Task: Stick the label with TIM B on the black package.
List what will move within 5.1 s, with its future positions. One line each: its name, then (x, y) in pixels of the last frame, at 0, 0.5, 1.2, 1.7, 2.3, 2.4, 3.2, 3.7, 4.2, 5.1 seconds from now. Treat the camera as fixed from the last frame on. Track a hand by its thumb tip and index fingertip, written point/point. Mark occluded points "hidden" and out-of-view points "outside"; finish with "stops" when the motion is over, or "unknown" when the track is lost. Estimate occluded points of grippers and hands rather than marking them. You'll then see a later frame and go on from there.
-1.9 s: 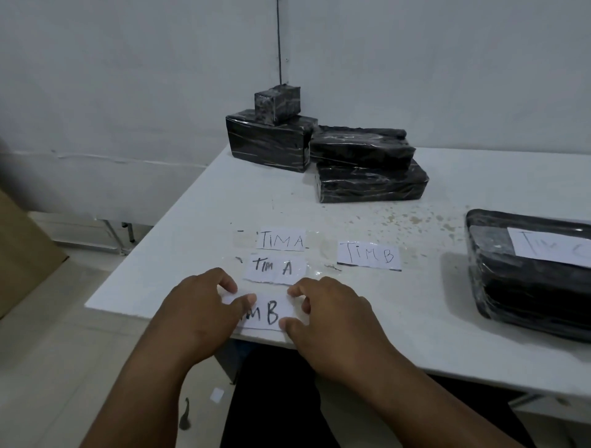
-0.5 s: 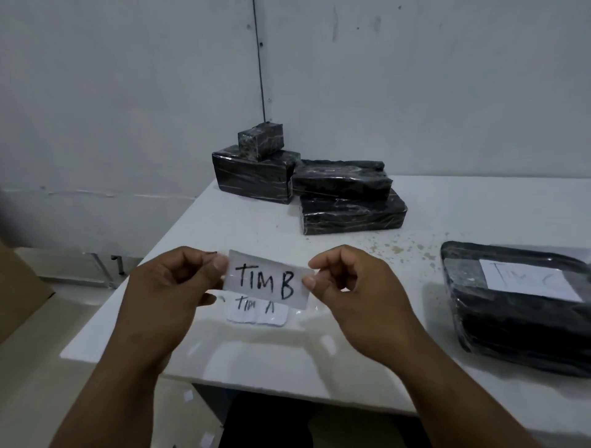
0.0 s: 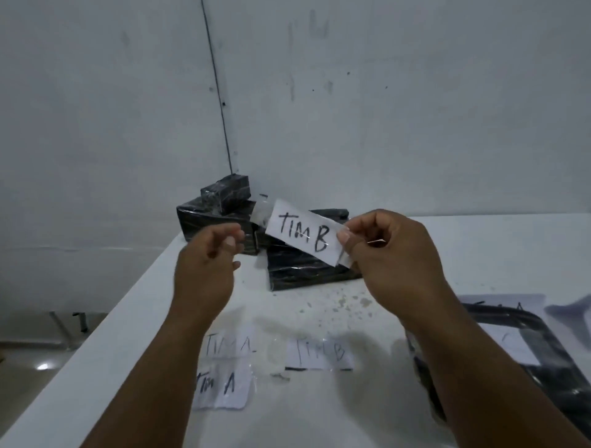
white label with TIM B in bold marker: (304, 232) (326, 221) (343, 221) (336, 223) (324, 239) (315, 254) (310, 394) (311, 387) (318, 418) (328, 430)
flat black package with a wrinkled edge: (309, 231) (309, 231) (310, 235) (313, 237) (278, 293) (271, 341) outside outside stops
left hand: (228, 238)/(238, 228) (308, 245)/(296, 219) (319, 248)/(290, 219) (307, 254)/(291, 224) (249, 356)/(228, 283) (235, 413)/(214, 328) outside/(259, 388) (274, 403)/(245, 341) (258, 403)/(246, 382) (269, 413)/(262, 413)
right hand: (341, 230)/(345, 233) (360, 225)/(360, 230) (375, 228)/(377, 232) (368, 229)/(370, 233) (364, 249)/(365, 256) (360, 266)/(359, 273) (358, 380)/(359, 358) (359, 390)/(353, 364) (368, 399)/(375, 380) (373, 412)/(380, 387)

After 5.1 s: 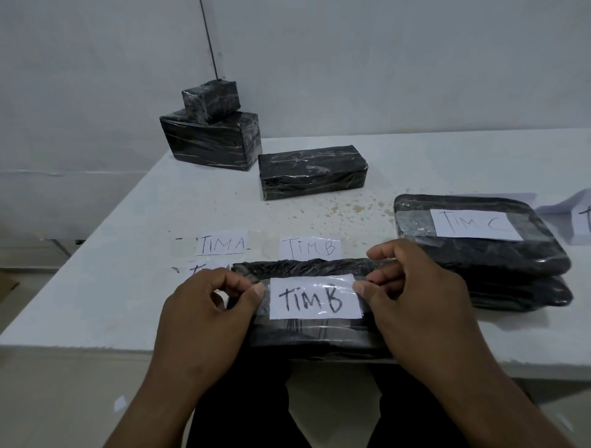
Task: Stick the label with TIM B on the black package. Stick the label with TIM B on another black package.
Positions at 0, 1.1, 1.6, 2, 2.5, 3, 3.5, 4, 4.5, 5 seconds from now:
white label with TIM B in bold marker: (314, 297) (313, 298) (313, 297) (314, 297) (312, 297) (312, 297) (312, 295) (311, 294) (312, 239) (312, 239)
left hand: (259, 285)/(252, 285) (261, 284)/(253, 290) (229, 273)/(224, 259) (300, 299)/(309, 253) (304, 306)/(311, 257) (301, 310)/(303, 252) (299, 309)/(297, 250) (297, 308)/(291, 248) (317, 371)/(281, 250) (316, 369)/(281, 252)
right hand: (356, 285)/(364, 261) (355, 287)/(365, 263) (354, 287)/(366, 261) (355, 285)/(366, 261) (337, 293)/(348, 264) (310, 349)/(337, 262) (304, 344)/(325, 264) (335, 333)/(358, 266) (313, 250)/(323, 224) (311, 247)/(318, 241)

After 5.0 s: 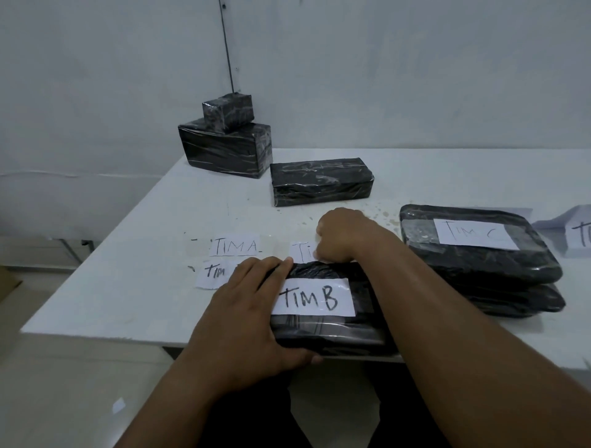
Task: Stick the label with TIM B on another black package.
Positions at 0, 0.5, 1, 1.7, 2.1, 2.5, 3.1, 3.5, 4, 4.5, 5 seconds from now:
flat black package with a wrinkled edge: (311, 309) (311, 309) (314, 296) (324, 259) (327, 246) stops
white label with TIM B in thin pen: (314, 251) (313, 251) (312, 201) (337, 160) (333, 164) (335, 156) (337, 162) (342, 149) (315, 139) (306, 249) (317, 274)
rectangular black wrapped package: (321, 181) (321, 181) (321, 181) (321, 181) (321, 181) (321, 181) (316, 184) (310, 180) (286, 199) (306, 303) (323, 308)
left hand: (327, 361)/(295, 253) (326, 359)/(294, 258) (332, 338)/(292, 249) (322, 216)/(298, 184) (343, 263)/(331, 220) (305, 195)/(309, 165) (320, 204)/(291, 169) (310, 202)/(284, 154) (275, 245)/(260, 166) (277, 379)/(260, 260) (308, 370)/(280, 280)
right hand: (320, 251)/(327, 246) (325, 245)/(321, 243) (332, 199)/(325, 203) (354, 150)/(351, 157) (349, 153)/(346, 158) (353, 146)/(350, 151) (354, 151)/(351, 155) (358, 139)/(356, 143) (334, 116)/(336, 118) (318, 228)/(326, 219) (326, 252)/(337, 239)

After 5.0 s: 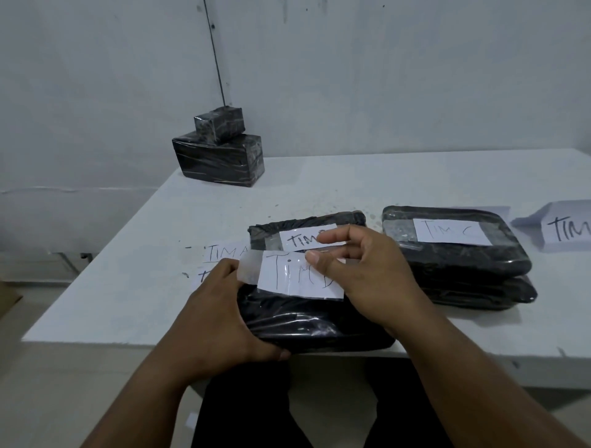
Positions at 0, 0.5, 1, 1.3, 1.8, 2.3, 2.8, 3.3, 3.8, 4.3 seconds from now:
white label with TIM B in thin pen: (301, 274) (304, 276) (293, 285) (305, 283) (309, 292) stops
left hand: (293, 365)/(267, 282) (266, 298)/(253, 270) (235, 273)/(238, 285) (249, 272)/(247, 288) (266, 285)/(250, 299) (267, 283)/(252, 299) (270, 285)/(252, 297) (268, 284)/(251, 295) (264, 284)/(245, 289) (256, 278)/(259, 276)
right hand: (308, 254)/(319, 241) (310, 258)/(321, 241) (326, 271)/(337, 249) (342, 268)/(348, 248) (340, 275)/(350, 254) (338, 275)/(346, 256) (338, 279)/(345, 258) (341, 280)/(348, 262) (341, 281)/(352, 265) (317, 305)/(325, 275)

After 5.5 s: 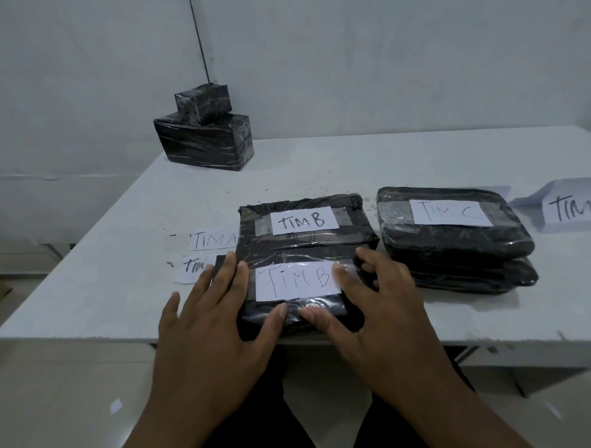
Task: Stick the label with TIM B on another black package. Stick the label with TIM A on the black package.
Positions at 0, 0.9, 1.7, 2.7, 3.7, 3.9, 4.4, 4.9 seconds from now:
flat black package with a wrinkled edge: (306, 231) (303, 233) (288, 227) (307, 222) (309, 216) stops
rectangular black wrapped package: (297, 295) (297, 295) (297, 295) (307, 269) stops
left hand: (282, 308)/(246, 255) (257, 219)/(250, 224) (246, 252)/(223, 211) (261, 273)/(246, 202) (191, 223)/(191, 224) (195, 229)/(194, 227) (197, 227)/(196, 227) (192, 222)/(197, 215)
right hand: (308, 308)/(334, 268) (293, 218)/(321, 203) (283, 215)/(308, 190) (320, 267)/(307, 188) (223, 209)/(222, 214) (223, 214)/(223, 217) (212, 218)/(213, 213) (211, 216)/(213, 212)

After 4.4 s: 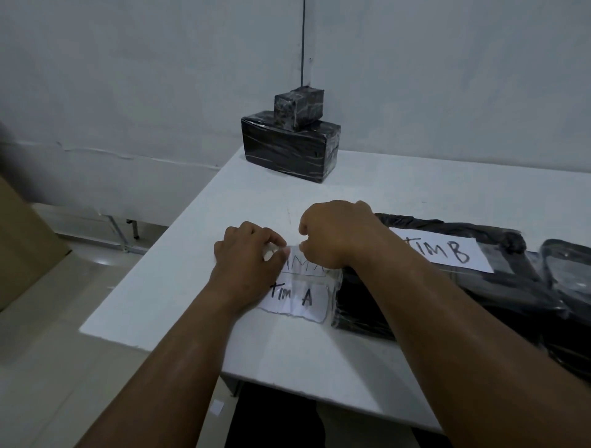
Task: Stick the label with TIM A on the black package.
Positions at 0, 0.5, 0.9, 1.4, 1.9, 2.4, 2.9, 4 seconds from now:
white label with TIM A in thin pen: (302, 261) (302, 260) (288, 230) (304, 154) (345, 106) (370, 83) (446, 14) (486, 148)
small black wrapped box: (299, 108) (299, 108) (299, 108) (299, 108) (298, 107) (299, 99) (378, 152) (444, 233)
left hand: (284, 245)/(281, 245) (281, 241)/(290, 234) (261, 222)/(251, 204) (239, 141)/(217, 133) (307, 128)/(283, 97) (293, 112)/(282, 101) (337, 175)/(330, 139) (387, 128)/(398, 138)
right hand: (305, 240)/(304, 233) (306, 239)/(306, 234) (296, 219)/(305, 218) (321, 151)/(335, 154) (368, 122)/(370, 111) (393, 102)/(394, 89) (485, 53)/(501, 22) (539, 152)/(551, 127)

